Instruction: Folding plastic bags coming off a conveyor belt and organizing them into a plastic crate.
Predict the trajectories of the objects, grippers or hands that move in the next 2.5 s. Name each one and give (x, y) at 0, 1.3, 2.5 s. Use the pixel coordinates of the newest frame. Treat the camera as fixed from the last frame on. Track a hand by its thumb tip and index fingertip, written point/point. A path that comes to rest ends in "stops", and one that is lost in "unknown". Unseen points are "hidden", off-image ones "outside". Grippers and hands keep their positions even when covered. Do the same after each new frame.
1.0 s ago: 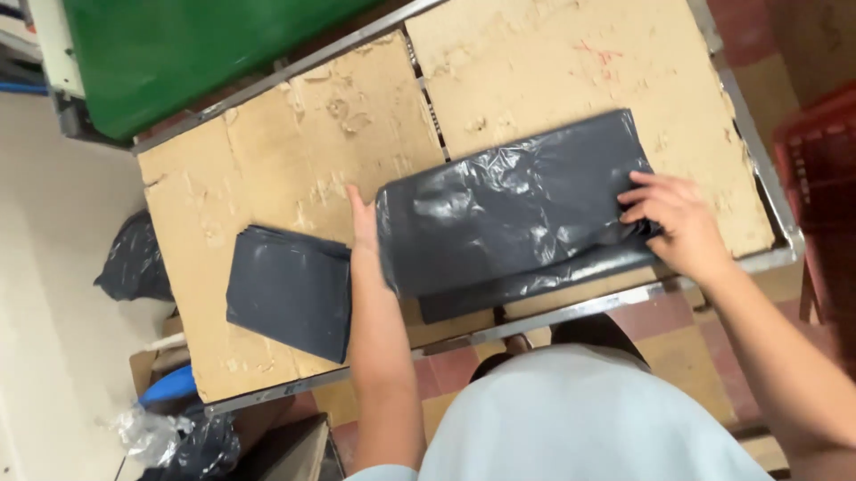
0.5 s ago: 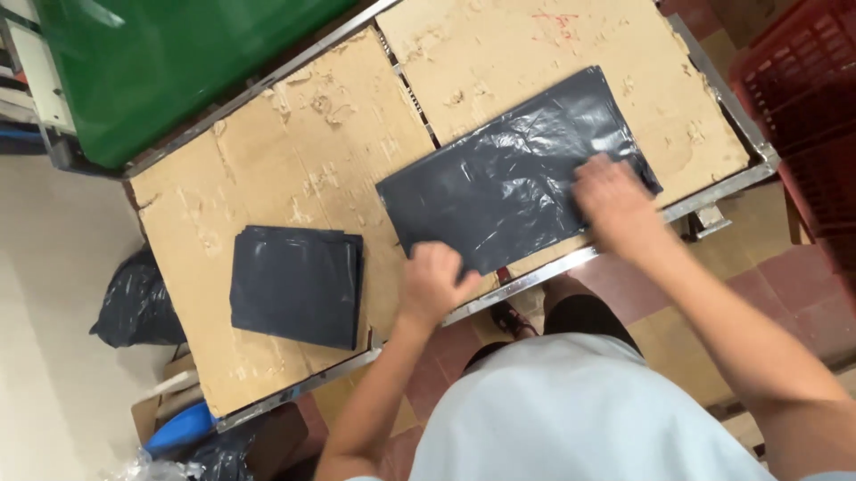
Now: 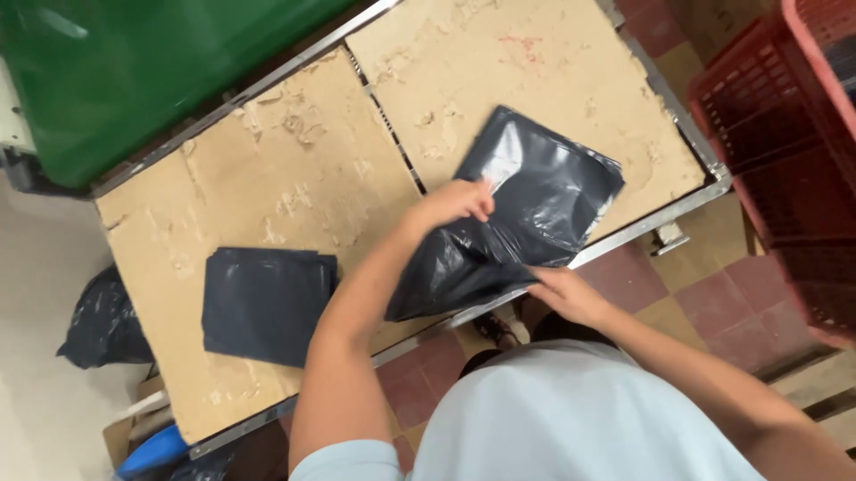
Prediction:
black plastic bag: (506, 220) (256, 306) (283, 319)
left hand: (490, 192)/(495, 210) (186, 317)/(167, 323) (253, 279)/(239, 273)
right hand: (525, 281)/(515, 279) (307, 312)/(314, 298) (288, 334)/(281, 274)

